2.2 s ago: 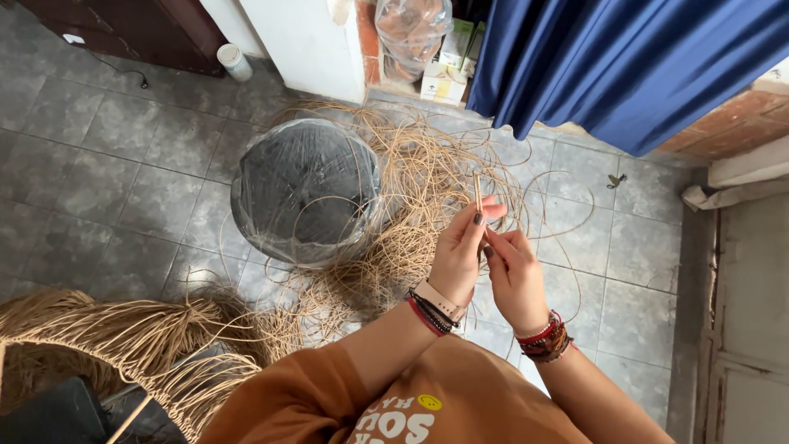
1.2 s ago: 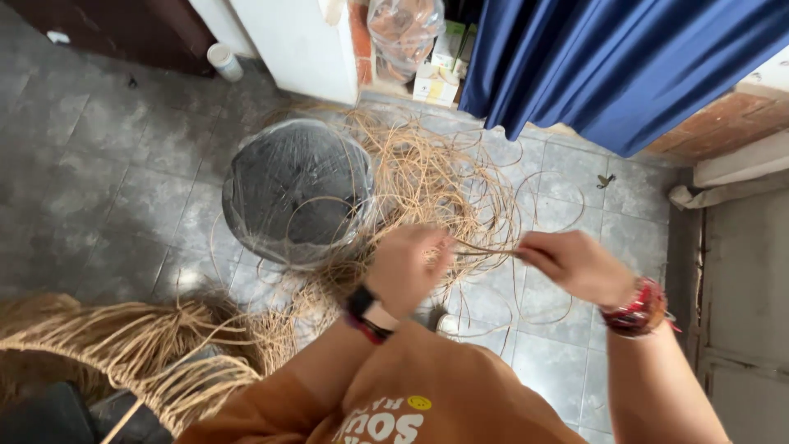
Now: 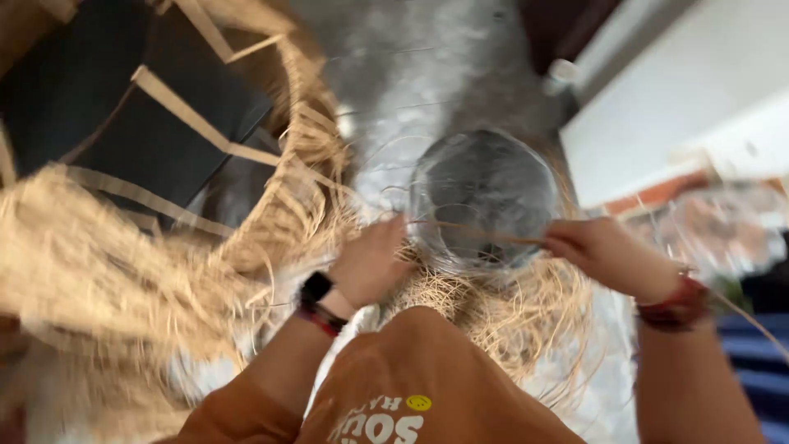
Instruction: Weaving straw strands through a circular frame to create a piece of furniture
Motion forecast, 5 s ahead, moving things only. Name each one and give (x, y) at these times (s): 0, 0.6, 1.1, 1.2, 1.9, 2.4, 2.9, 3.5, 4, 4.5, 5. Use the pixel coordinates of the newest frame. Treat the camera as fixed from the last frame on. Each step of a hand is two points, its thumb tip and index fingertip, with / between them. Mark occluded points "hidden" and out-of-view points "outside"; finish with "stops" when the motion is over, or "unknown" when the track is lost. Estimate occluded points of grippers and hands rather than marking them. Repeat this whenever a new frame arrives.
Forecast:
tan straw strand: (481, 233) (320, 295) (232, 296) (212, 289) (162, 205) (103, 163) (131, 146) (134, 130) (130, 142) (142, 165) (134, 167)
left hand: (413, 262)/(404, 214) (331, 306)/(299, 289) (247, 310)/(216, 292) (205, 327)/(194, 325) (123, 235)/(130, 228) (60, 184)/(45, 174) (163, 160)/(149, 165) (135, 135)/(138, 138) (162, 158)/(159, 159) (197, 176)/(211, 180) (183, 179)/(197, 177)
right hand: (544, 252)/(550, 261) (327, 291)/(315, 291) (237, 291)/(229, 292) (234, 264)/(230, 263) (194, 173)/(203, 178) (126, 115)/(120, 130) (114, 135)/(99, 133) (173, 138)/(168, 141) (164, 144)/(169, 153) (146, 163)/(147, 165) (139, 170)/(138, 176)

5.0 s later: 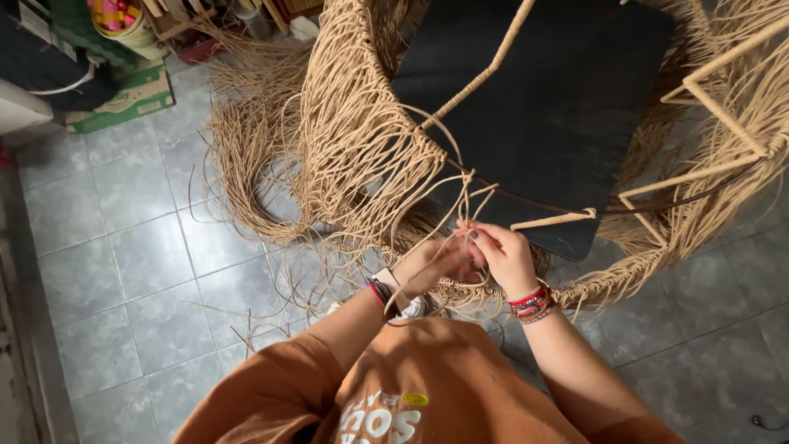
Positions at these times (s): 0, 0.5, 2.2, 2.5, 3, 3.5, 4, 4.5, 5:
tan straw strand: (466, 216) (460, 211) (464, 201) (462, 201) (456, 208) (478, 195) (476, 173) (473, 164) (458, 190)
left hand: (465, 271)/(470, 281) (452, 282)/(450, 285) (448, 245)/(455, 259) (459, 260)/(466, 258) (407, 272)/(406, 257) (467, 187)/(471, 186) (473, 93)/(472, 97) (470, 77)/(477, 89) (442, 208)/(438, 241)
right hand: (464, 228)/(457, 223) (457, 224)/(449, 217) (475, 210)/(450, 215) (472, 209)/(448, 210) (459, 227)/(447, 211) (470, 226)/(467, 215) (477, 231)/(465, 257) (470, 231)/(464, 264) (441, 252)/(443, 261)

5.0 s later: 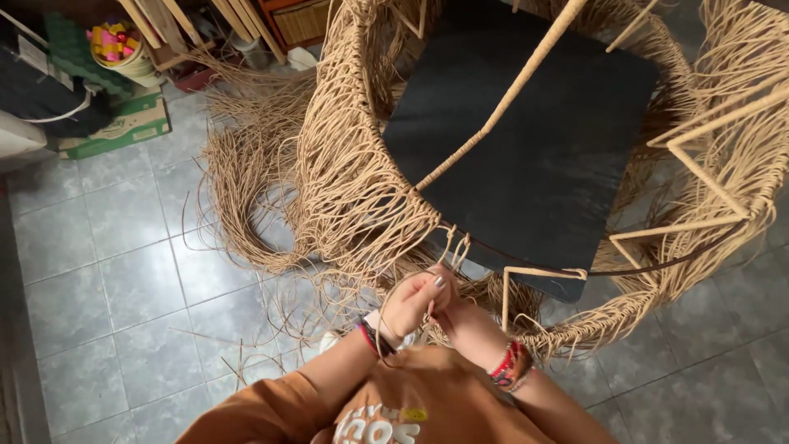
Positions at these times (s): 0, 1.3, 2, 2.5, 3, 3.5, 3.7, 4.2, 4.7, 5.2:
left hand: (442, 278)/(438, 309) outside outside outside outside outside outside outside outside outside
right hand: (440, 310)/(442, 318) outside outside outside outside outside outside outside outside outside

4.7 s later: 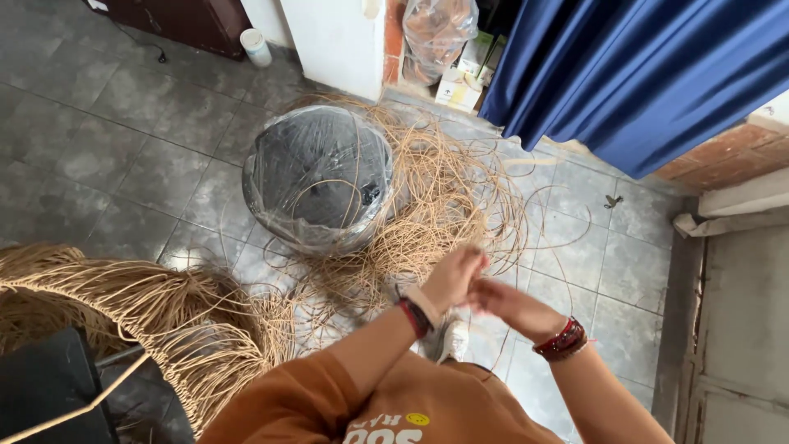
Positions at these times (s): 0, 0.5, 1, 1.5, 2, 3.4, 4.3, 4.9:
tan straw strand: (478, 277) (501, 264) (559, 220) (492, 200) (494, 271) (541, 245) (577, 272) (518, 256)
left hand: (482, 256)/(487, 266) (488, 211)/(501, 219) (455, 257)/(470, 253) (488, 221)/(492, 239) (488, 221)/(493, 239) (534, 245)/(548, 240) (483, 211)/(488, 205) (403, 255)/(401, 261)
right hand: (478, 294)/(460, 288) (513, 283)/(503, 297) (564, 212)/(549, 223) (520, 274)/(504, 263) (497, 310)/(493, 317) (545, 266)/(533, 266) (624, 290)/(617, 304) (622, 264)/(627, 287)

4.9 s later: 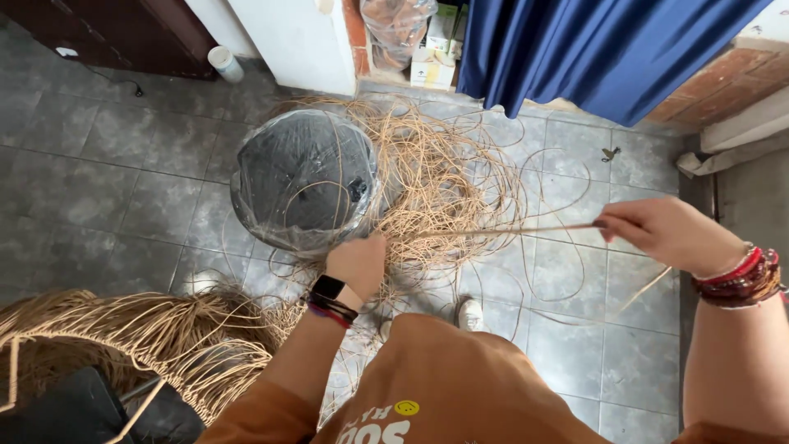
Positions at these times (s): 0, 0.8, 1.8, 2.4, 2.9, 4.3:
tan straw strand: (493, 231) (361, 231) outside outside outside outside
left hand: (381, 248)/(382, 254) (376, 251)/(339, 228) outside outside outside outside
right hand: (597, 221)/(607, 244) (367, 224)/(366, 224) outside outside outside outside

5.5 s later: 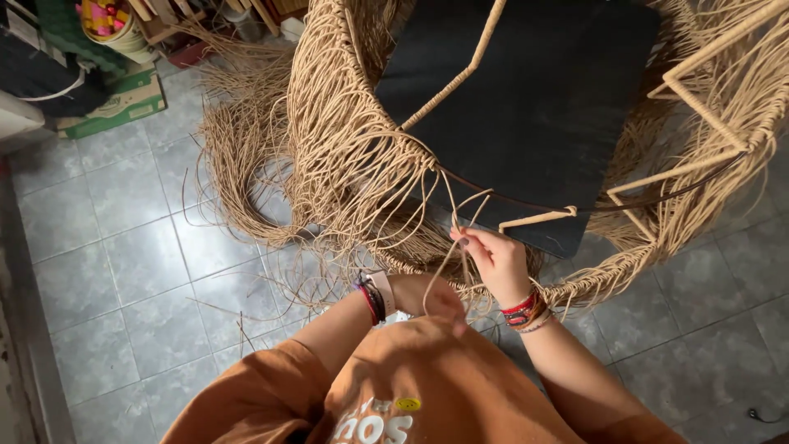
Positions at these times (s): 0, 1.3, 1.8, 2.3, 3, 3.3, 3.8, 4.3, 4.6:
tan straw strand: (459, 222) (456, 220) (456, 221) (454, 219) (450, 215) (442, 204) (453, 190) (450, 171) (450, 169)
left hand: (466, 319)/(467, 322) (449, 267)/(454, 277) (452, 284)/(456, 276) (412, 289)/(411, 279) (427, 277)/(429, 271) (423, 262)/(425, 219) (453, 162)/(442, 159) (454, 104)/(447, 110) (449, 83)/(439, 93)
right hand: (460, 234)/(455, 231) (458, 232)/(442, 218) (460, 234)/(444, 222) (456, 236)/(443, 219) (445, 231)/(434, 212) (440, 226)/(427, 234) (460, 219)/(442, 223) (456, 231)/(444, 233) (453, 241)/(440, 244)

